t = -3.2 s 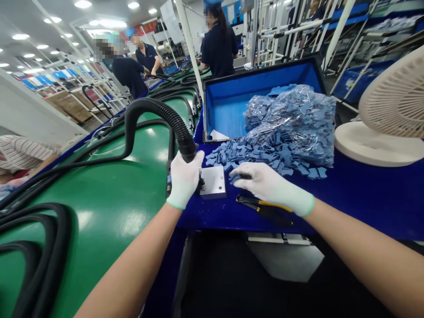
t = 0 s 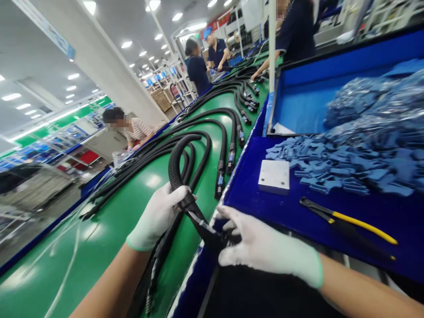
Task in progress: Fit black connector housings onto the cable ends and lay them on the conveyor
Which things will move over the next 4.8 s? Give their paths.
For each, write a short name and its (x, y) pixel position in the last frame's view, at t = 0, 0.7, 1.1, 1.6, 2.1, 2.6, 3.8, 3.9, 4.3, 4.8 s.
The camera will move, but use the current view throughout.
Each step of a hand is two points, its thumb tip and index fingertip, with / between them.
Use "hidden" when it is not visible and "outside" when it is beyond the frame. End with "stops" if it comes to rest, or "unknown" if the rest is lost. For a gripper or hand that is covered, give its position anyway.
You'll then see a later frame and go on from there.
black corrugated hose with connector: (176, 159) (213, 160) (214, 154) (215, 153) (218, 152) (223, 150) (232, 155) (232, 154) (228, 157) (227, 156)
yellow-handled pliers: (344, 224) (333, 214) (316, 207) (310, 206) (299, 204) (306, 203) (401, 223) stops
left hand: (186, 185)/(188, 191) (270, 204)/(270, 199) (278, 183)/(274, 172) (280, 185)/(279, 176) (289, 170)/(293, 159) (297, 172)/(306, 163) (313, 212)/(329, 214) (311, 214)/(324, 221) (315, 224)/(324, 186) (291, 215)/(292, 219)
right hand: (221, 260)/(218, 207) (360, 236)/(353, 230) (316, 226)/(305, 214) (303, 224)/(284, 198) (316, 213)/(300, 210) (303, 209)/(301, 204) (327, 231)/(315, 185) (326, 235)/(312, 186) (329, 233)/(313, 186) (331, 231)/(317, 201)

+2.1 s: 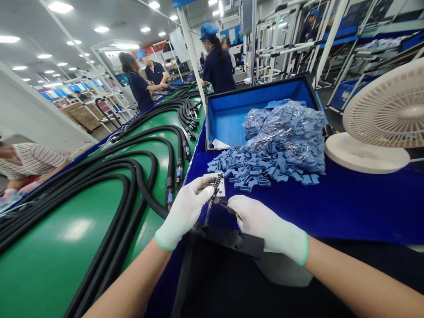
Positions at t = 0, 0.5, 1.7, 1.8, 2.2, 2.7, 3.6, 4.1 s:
black corrugated hose with connector: (142, 185) (146, 183) (150, 188) (150, 188) (149, 189) (147, 189) (147, 188) (146, 185)
yellow-handled pliers: (232, 211) (235, 209) (251, 210) stops
left hand: (213, 187)/(217, 176) (220, 187)/(226, 177) (235, 217)/(245, 215) (234, 219)/(243, 222) (239, 227)/(242, 192) (223, 225)/(224, 229) (220, 220)/(222, 219) (207, 220)/(212, 218)
right hand: (242, 215)/(232, 217) (233, 216)/(232, 212) (243, 230)/(235, 194) (243, 234)/(233, 195) (246, 231)/(232, 196) (247, 228)/(237, 206) (243, 232)/(235, 213) (244, 226)/(237, 209)

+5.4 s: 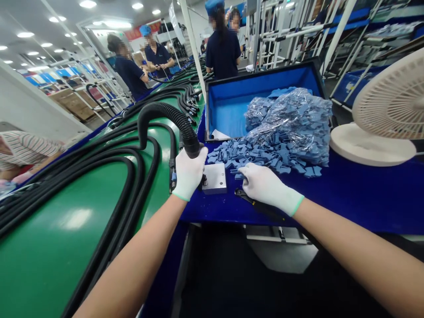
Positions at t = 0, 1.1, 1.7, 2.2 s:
black corrugated hose with connector: (152, 110) (143, 148) (157, 163) (157, 163)
black corrugated hose with connector: (140, 168) (140, 168) (114, 194) (146, 185)
left hand: (207, 150)/(204, 149) (162, 183)/(163, 191) (109, 239)/(122, 233) (192, 239)/(204, 232)
right hand: (247, 180)/(240, 174) (205, 178)/(206, 174) (184, 224)/(179, 211) (230, 262)/(221, 254)

